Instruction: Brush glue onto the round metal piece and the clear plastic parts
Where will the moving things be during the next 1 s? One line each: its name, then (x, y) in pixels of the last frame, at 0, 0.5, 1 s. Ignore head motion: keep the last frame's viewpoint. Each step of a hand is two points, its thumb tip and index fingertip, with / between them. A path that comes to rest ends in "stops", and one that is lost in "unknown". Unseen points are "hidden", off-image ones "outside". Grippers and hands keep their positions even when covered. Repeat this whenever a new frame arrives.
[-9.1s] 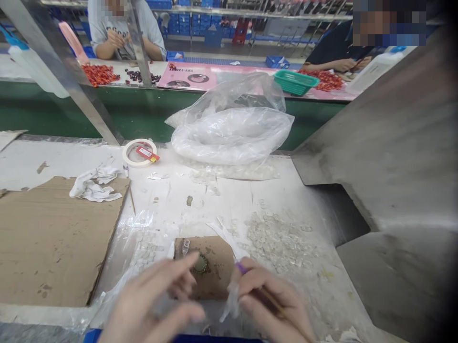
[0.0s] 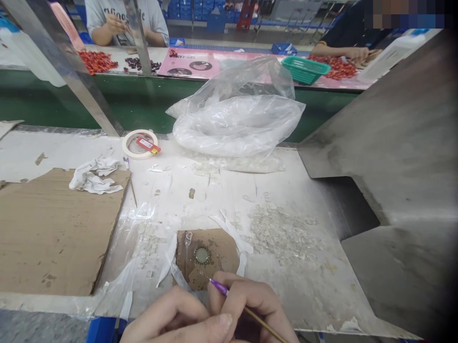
thin brush with purple tip: (253, 315) (254, 316) (296, 285)
right hand: outside/(215, 324) outside/(224, 335) (254, 265)/(257, 272)

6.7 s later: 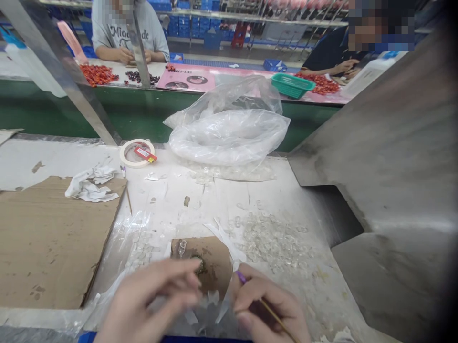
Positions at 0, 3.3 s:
thin brush with purple tip: (268, 308) (260, 257)
left hand: (209, 279)/(210, 254) (210, 189)/(211, 180)
right hand: (229, 301)/(227, 310) (225, 250)/(214, 258)

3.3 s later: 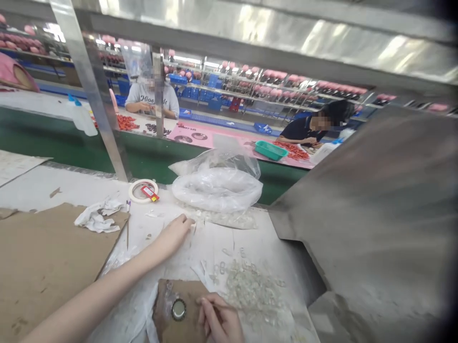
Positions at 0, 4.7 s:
thin brush with purple tip: (235, 308) (218, 308)
left hand: (198, 233)/(199, 225) (195, 339)/(199, 295)
right hand: (204, 296)/(194, 307) (195, 318)/(193, 320)

